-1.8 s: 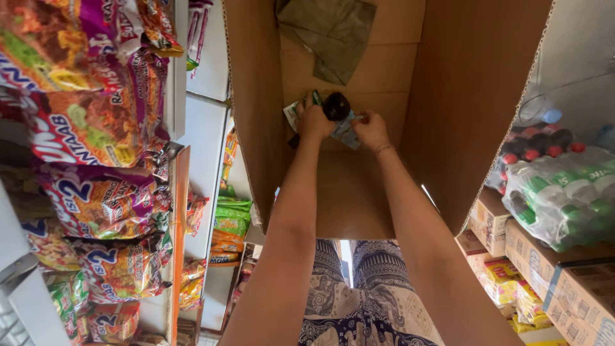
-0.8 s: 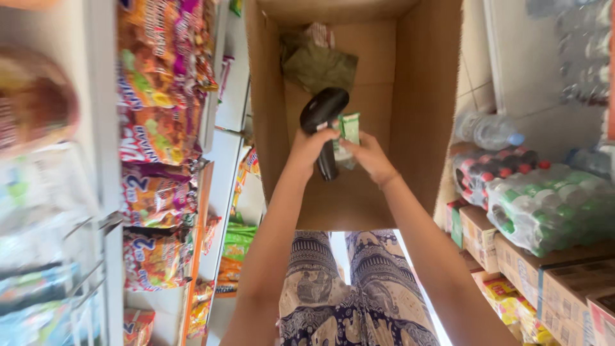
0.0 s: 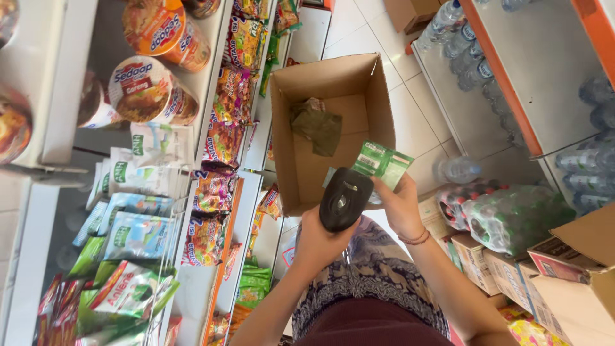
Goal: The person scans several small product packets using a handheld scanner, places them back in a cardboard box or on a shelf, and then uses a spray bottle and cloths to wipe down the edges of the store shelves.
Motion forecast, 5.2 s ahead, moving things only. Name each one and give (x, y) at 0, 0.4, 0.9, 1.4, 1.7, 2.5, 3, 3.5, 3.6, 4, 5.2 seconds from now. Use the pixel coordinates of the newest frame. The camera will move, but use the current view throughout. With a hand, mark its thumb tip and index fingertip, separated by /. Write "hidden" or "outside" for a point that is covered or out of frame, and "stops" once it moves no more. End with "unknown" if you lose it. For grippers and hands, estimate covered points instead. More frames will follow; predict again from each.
black handheld barcode scanner: (344, 198) (325, 206) (278, 223) (199, 267) (132, 298) (139, 292) (175, 275) (313, 173) (330, 164) (335, 167) (336, 172)
red, white and green Anlene sachet: (381, 166) (365, 188) (304, 205) (202, 220) (126, 241) (145, 239) (136, 252) stops
light blue AMH sachet: (330, 178) hidden hidden hidden hidden hidden hidden hidden hidden (346, 190) (348, 197)
left hand: (357, 221)/(349, 210) (341, 227)/(337, 206) (303, 243)/(291, 214) (225, 271)/(190, 259) (159, 288)/(147, 285) (161, 283)/(151, 281) (196, 271)/(187, 267) (319, 189)/(313, 179) (332, 178)/(327, 170) (337, 179)/(334, 180) (339, 181)/(336, 182)
right hand: (374, 177)/(373, 166) (359, 193)/(363, 181) (329, 196)/(344, 158) (218, 216)/(212, 205) (146, 226)/(142, 216) (167, 227)/(158, 211) (230, 192)/(223, 178) (359, 171)/(361, 164) (359, 171)/(360, 165) (356, 180)/(364, 182) (354, 191)/(362, 197)

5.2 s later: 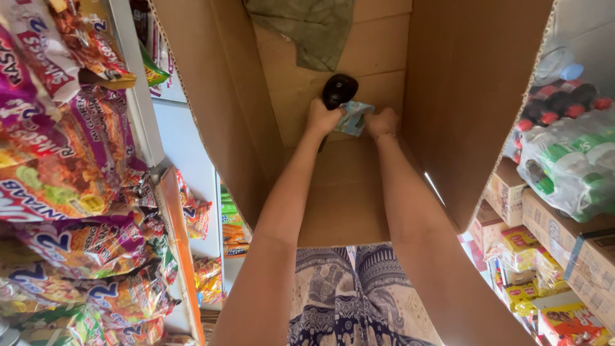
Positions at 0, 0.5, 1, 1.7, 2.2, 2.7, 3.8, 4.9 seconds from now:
black handheld barcode scanner: (338, 91) (387, 195) outside outside outside outside outside outside
light blue AMH sachet: (354, 118) (355, 121) outside hidden outside outside outside outside
left hand: (344, 110)/(338, 109) (373, 217)/(372, 182) outside outside outside outside outside outside
right hand: (365, 113)/(376, 120) (376, 100)/(359, 115) outside unknown

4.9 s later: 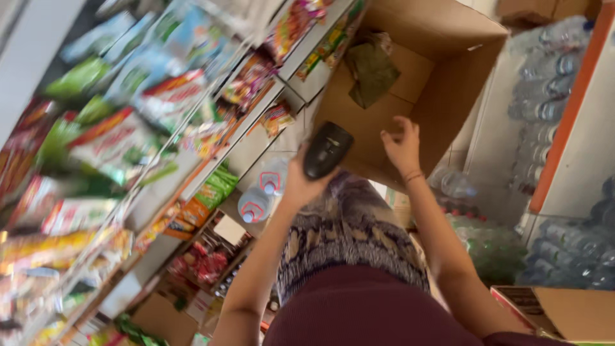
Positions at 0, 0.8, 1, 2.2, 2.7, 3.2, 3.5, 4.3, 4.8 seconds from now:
black handheld barcode scanner: (327, 151) (354, 83) (353, 82) (415, 181) (454, 218) (457, 236) (459, 244) (403, 231) (342, 235)
olive green and red checked cloths: (372, 69) (373, 61) (369, 65) (404, 149) (424, 187) (412, 222) (414, 234) (371, 265) outside
large open cardboard box: (408, 86) (408, 86) (408, 86) (408, 86) (408, 86) (394, 93) (387, 96) (381, 101) (381, 101)
left hand: (337, 169)/(322, 141) (362, 96)/(357, 97) (363, 95)/(357, 97) (389, 201)/(407, 171) (354, 182)/(348, 197) (351, 162)/(350, 168) (338, 153)/(336, 164) (385, 273)/(382, 249) outside/(253, 328)
right hand: (384, 133)/(395, 120) (367, 80)/(393, 55) (366, 85)/(377, 67) (390, 197)/(422, 172) (428, 227)/(445, 213) (437, 253)/(450, 236) (442, 259)/(455, 237) (406, 256)/(397, 228) (333, 257)/(325, 238)

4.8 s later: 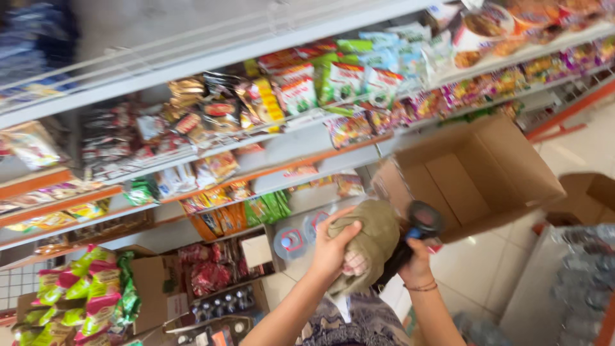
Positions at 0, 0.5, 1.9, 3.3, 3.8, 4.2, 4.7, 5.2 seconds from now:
black handheld barcode scanner: (422, 221) (331, 216) (275, 211) outside outside outside outside outside
olive green and red checked cloths: (365, 245) (278, 267) (235, 278) (610, 270) outside outside outside (604, 266)
left hand: (360, 224)/(359, 209) (264, 250)/(256, 227) (172, 299)/(197, 258) (609, 307)/outside outside outside outside outside/(614, 264)
right hand: (405, 238)/(402, 224) (317, 235)/(311, 226) (285, 227)/(270, 223) (605, 312)/(562, 263) outside outside outside outside

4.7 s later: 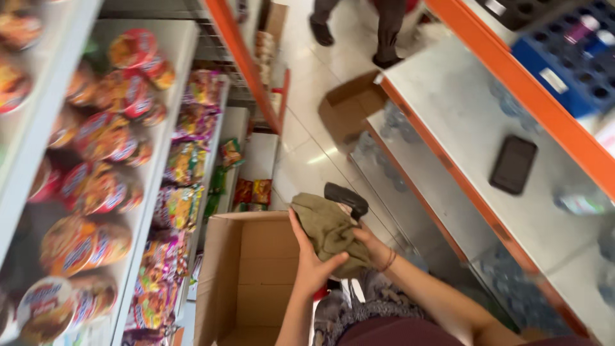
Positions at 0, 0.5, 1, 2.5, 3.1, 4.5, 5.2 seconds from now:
black handheld barcode scanner: (346, 200) (396, 265) (454, 317) outside hidden outside hidden
olive green and red checked cloths: (330, 234) (362, 295) (401, 336) outside outside (366, 312) (332, 192)
green spray bottle: outside outside outside outside outside (422, 285) (356, 151)
left hand: (344, 255)/(293, 211) (362, 285)/(368, 261) (407, 318)/(412, 315) outside outside (359, 332)/(370, 271) (325, 193)/(322, 163)
right hand: (349, 229)/(338, 215) (374, 294)/(390, 268) outside outside outside (446, 261)/(442, 239) (354, 151)/(346, 119)

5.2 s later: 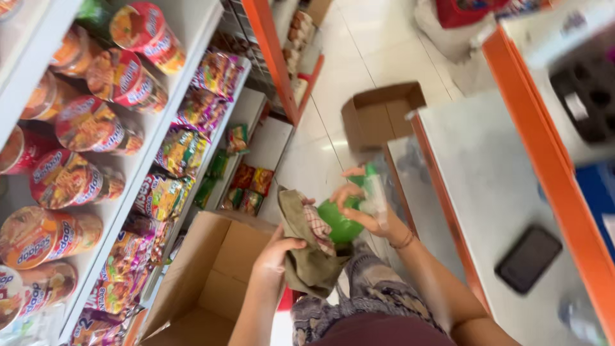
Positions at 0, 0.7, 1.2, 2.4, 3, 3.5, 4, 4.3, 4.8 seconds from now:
olive green and red checked cloths: (310, 243) (283, 99) outside outside outside outside outside outside outside
green spray bottle: (344, 215) (319, 53) outside outside outside outside outside outside outside
left hand: (301, 247)/(310, 205) (280, 92)/(270, 84) outside outside outside outside outside outside outside
right hand: (343, 214)/(344, 175) (321, 29)/(322, 18) outside outside outside outside outside outside outside

